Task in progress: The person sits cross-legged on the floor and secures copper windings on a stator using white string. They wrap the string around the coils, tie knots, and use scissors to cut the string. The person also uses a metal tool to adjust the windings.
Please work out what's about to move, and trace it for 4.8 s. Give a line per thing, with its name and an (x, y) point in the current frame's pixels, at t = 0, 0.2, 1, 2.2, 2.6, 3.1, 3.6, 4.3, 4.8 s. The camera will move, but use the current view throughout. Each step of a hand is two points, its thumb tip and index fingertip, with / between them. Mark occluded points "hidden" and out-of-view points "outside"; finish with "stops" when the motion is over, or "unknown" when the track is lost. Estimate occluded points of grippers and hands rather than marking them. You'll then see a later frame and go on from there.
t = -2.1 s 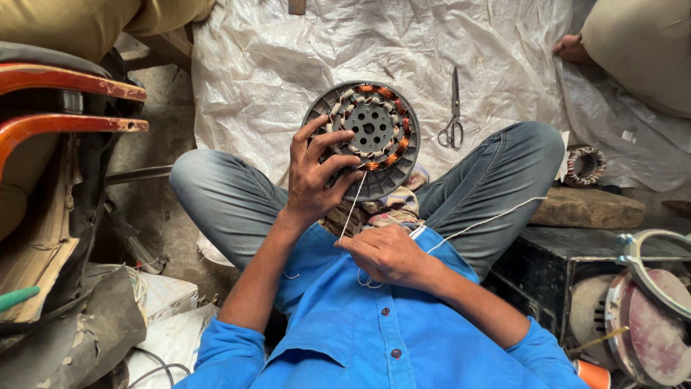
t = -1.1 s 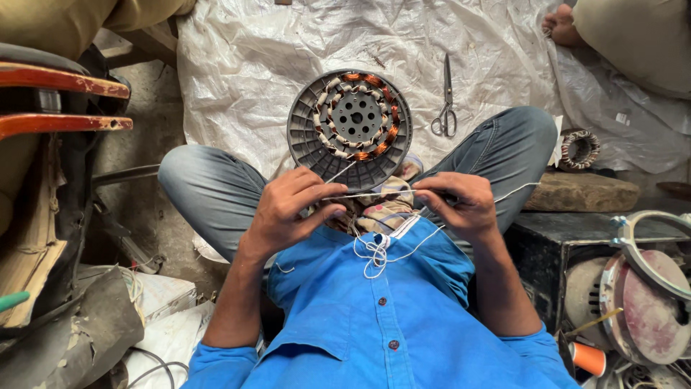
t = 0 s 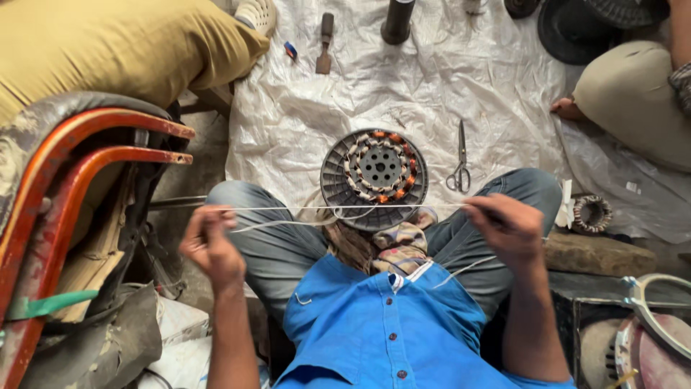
white string: (345, 206) (357, 206) (349, 207) (359, 233) (341, 213) (337, 213) (329, 209) (326, 207) (292, 203)
left hand: (217, 208)/(228, 209) (259, 212)/(223, 193) (341, 234)/(329, 207) (312, 235)/(323, 234) (314, 215)/(308, 196) (383, 240)/(383, 233) (411, 269)/(403, 255) (380, 227)/(376, 221) (380, 212)/(378, 204)
right hand: (467, 206)/(469, 198) (456, 215)/(457, 209) (408, 247)/(406, 239) (424, 236)/(419, 226) (420, 237)/(422, 227) (412, 224)/(415, 214) (424, 214)/(419, 209) (396, 232)/(393, 227) (411, 203)/(411, 197)

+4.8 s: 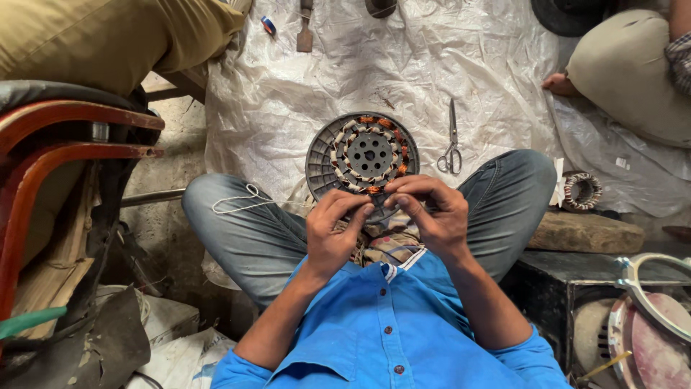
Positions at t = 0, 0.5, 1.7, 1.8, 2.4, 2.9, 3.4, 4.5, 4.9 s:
white string: (275, 202) (274, 202) (276, 202) (277, 203) (278, 203) (278, 202) (286, 204) (343, 221) (365, 238)
left hand: (369, 208)/(367, 200) (363, 205)/(356, 190) (368, 202)/(370, 189) (366, 203)/(370, 186) (367, 201)/(372, 181) (372, 200)/(376, 188) (374, 218)/(372, 209) (348, 229)/(376, 208) (386, 275)/(399, 286)
right hand: (401, 198)/(401, 192) (400, 174)/(399, 170) (379, 168)/(381, 161) (379, 165)/(380, 158) (385, 159)/(387, 152) (381, 167)/(385, 159) (379, 190)/(382, 171) (409, 271)/(396, 268) (425, 212)/(409, 212)

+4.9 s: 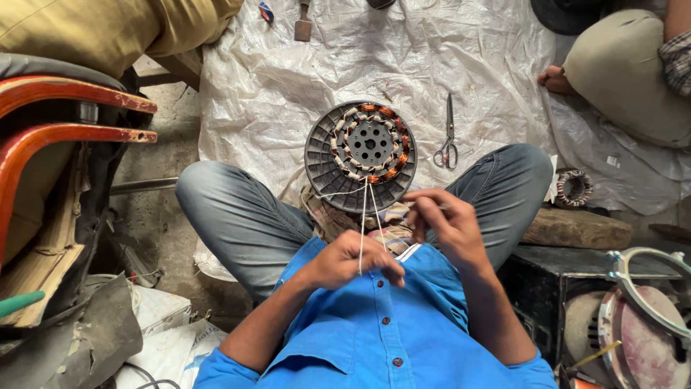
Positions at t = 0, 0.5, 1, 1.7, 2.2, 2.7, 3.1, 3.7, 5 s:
white string: (363, 227) (354, 223) (372, 226) (369, 216) (368, 222) (357, 223) (377, 254) (389, 255) (369, 217)
left hand: (384, 263)/(396, 274) (383, 269)/(393, 273) (355, 234)/(372, 206) (363, 253)/(381, 240) (371, 245)/(387, 255) (376, 268)/(387, 258) (370, 242)/(378, 225) (400, 359)/(405, 354) (367, 183)/(367, 170)
right hand: (423, 202)/(407, 202) (385, 203)/(376, 205) (399, 306)/(392, 303) (379, 235)/(374, 231) (448, 292)/(435, 290) (377, 211)/(369, 205) (414, 357)/(394, 366) (370, 210)/(363, 198) (374, 250)/(373, 249)

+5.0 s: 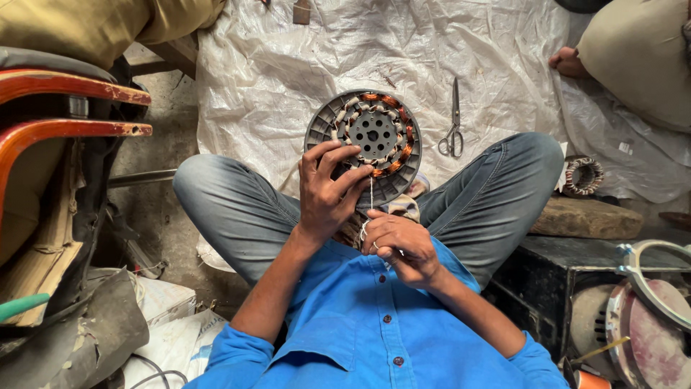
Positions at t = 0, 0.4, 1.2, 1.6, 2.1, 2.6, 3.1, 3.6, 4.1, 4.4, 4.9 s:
white string: (370, 216) (376, 213) (415, 227) (408, 230) (383, 226) (342, 217) (334, 201) (286, 219) (320, 209) (323, 231) (285, 229)
left hand: (369, 180)/(369, 167) (370, 182)/(368, 168) (392, 251)/(390, 243) (352, 251)/(350, 246) (377, 278)/(375, 236) (229, 207)/(194, 193) (222, 193)/(232, 191) (372, 255)/(374, 228) (267, 207)/(272, 208) (309, 209)/(282, 186) (371, 244)/(375, 232)
right hand: (376, 249)/(374, 249) (373, 259)/(372, 253) (481, 202)/(488, 200) (500, 215)/(505, 205) (389, 262)/(387, 252) (457, 224)/(456, 214) (438, 212)/(437, 201) (373, 248)/(372, 236) (424, 219)/(420, 208) (412, 235)/(410, 226) (410, 232)/(412, 222)

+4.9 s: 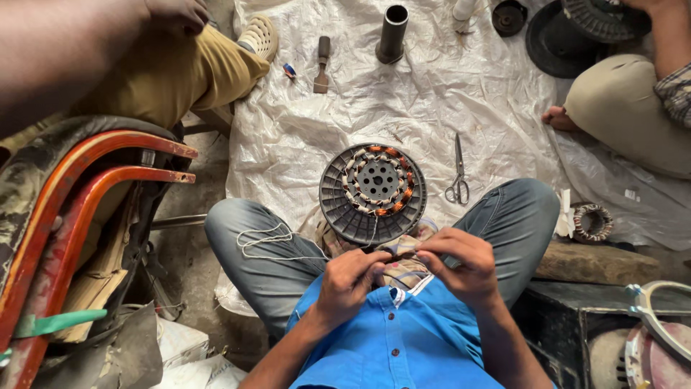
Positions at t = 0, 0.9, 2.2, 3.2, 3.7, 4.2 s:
white string: (302, 251) (288, 231) (281, 225) (280, 227) (282, 229) (361, 246)
left hand: (383, 266)/(386, 255) (366, 243)/(359, 223) (369, 211)/(358, 193) (384, 220)/(371, 196) (386, 218)/(381, 210) (398, 260)/(397, 253)
right hand: (419, 254)/(420, 245) (404, 241)/(404, 231) (402, 196)/(404, 190) (390, 185)/(391, 179) (386, 189)/(388, 179) (368, 320)/(352, 306)

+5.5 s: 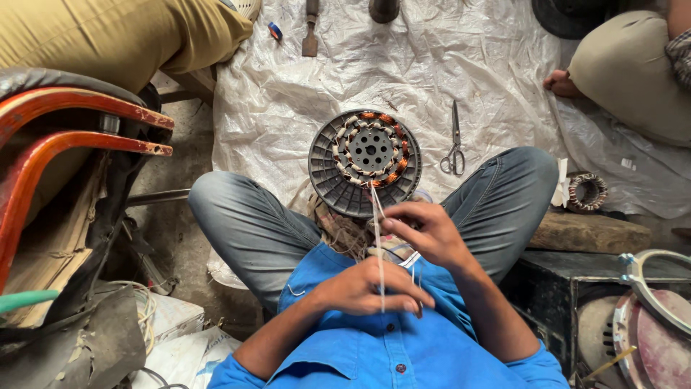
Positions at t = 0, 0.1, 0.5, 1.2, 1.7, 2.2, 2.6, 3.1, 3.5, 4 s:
white string: (379, 243) (365, 232) (379, 233) (394, 256) (378, 240) (403, 267) (408, 264) (397, 231) (392, 224) (378, 220)
left hand: (410, 310)/(425, 305) (398, 274)/(408, 276) (398, 268)/(408, 276) (380, 246)/(403, 236) (396, 270)/(405, 273) (374, 235)/(372, 217) (422, 315)/(412, 307) (401, 286)/(404, 263) (373, 193)/(378, 179) (368, 184)/(368, 170)
right hand: (388, 224)/(382, 215) (404, 242)/(396, 234) (439, 221)/(432, 230) (462, 349)/(447, 348) (385, 209)/(380, 211) (461, 367)/(454, 366) (519, 254)/(501, 260) (390, 213)/(384, 207) (397, 226)/(389, 222) (382, 233)/(375, 229)

